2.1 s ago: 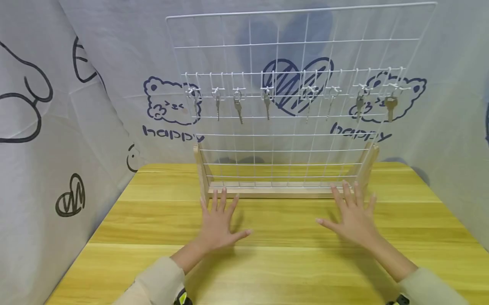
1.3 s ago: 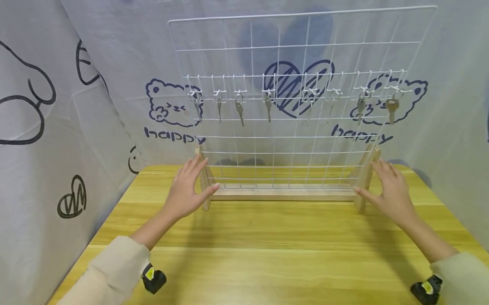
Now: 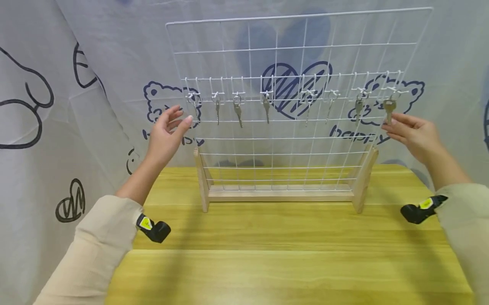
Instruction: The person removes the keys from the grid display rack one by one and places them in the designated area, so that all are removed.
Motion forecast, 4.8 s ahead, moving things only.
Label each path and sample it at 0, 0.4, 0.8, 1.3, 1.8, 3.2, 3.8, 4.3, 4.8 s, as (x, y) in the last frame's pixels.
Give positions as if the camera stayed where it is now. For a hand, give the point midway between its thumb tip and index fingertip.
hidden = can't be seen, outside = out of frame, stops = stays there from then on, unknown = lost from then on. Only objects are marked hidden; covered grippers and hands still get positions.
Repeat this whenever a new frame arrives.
silver key on a ring: (195, 108) (195, 108) (195, 108) (195, 105) (195, 106) (192, 110) (190, 111) (188, 113) (194, 136)
left hand: (187, 114) (194, 109) (194, 107) (195, 104) (195, 104) (190, 101) (188, 101) (188, 104) (195, 127)
right hand: (378, 118) (371, 122) stops

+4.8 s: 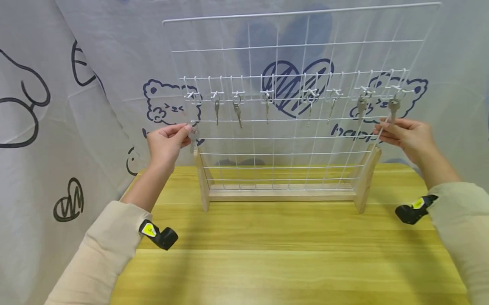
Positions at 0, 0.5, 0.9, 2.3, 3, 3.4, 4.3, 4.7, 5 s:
silver key on a ring: (193, 136) (200, 161) (207, 185) (223, 234) stops
left hand: (194, 127) (199, 151) (206, 175) (221, 220) (220, 222) (221, 222) (221, 220) (220, 206) (220, 183)

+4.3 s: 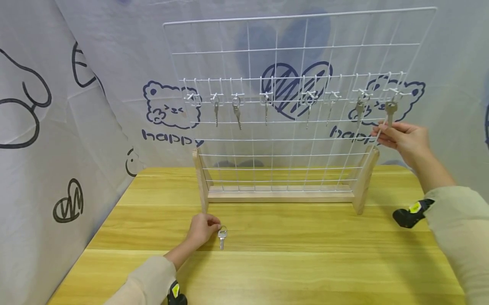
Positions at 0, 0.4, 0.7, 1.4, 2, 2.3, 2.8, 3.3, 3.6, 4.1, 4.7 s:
silver key on a ring: (216, 111) (216, 111) (216, 111) (216, 111) (216, 111) (216, 112) (217, 112) (216, 111) (214, 111) (214, 114) (223, 147)
left hand: (220, 221) (219, 207) (219, 185) (212, 138) (214, 105) (216, 104) (215, 104) (214, 104) (211, 103) (211, 106) (220, 138)

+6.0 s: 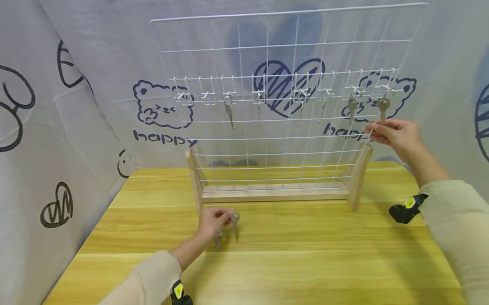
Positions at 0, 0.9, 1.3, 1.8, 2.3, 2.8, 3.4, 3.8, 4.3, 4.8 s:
silver key on a ring: (235, 221) (238, 237) stops
left hand: (232, 210) (235, 226) (235, 227) (234, 228) (234, 226) (231, 205) (224, 155) (221, 127) (227, 110) (226, 107)

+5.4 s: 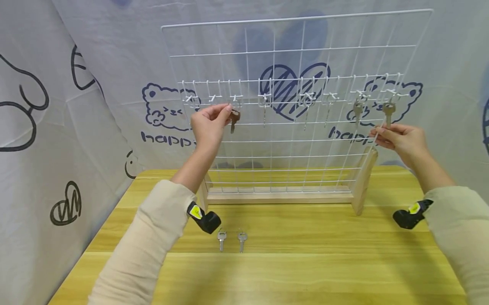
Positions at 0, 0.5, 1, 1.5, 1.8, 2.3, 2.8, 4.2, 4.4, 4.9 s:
silver key on a ring: (235, 118) (233, 117) (239, 144) (242, 178) (246, 195) (252, 218) (259, 234) (260, 240) stops
left hand: (230, 108) (229, 107) (237, 133) (241, 166) (244, 183) (250, 205) (255, 220) (255, 227) stops

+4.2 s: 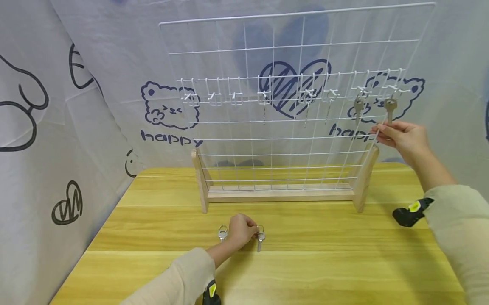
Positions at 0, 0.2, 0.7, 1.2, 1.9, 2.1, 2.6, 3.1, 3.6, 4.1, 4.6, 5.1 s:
left hand: (256, 225) (255, 226) (252, 226) (252, 225) (249, 188) (248, 175) (246, 146) (253, 116) (260, 105) (264, 104) (261, 103) (258, 104)

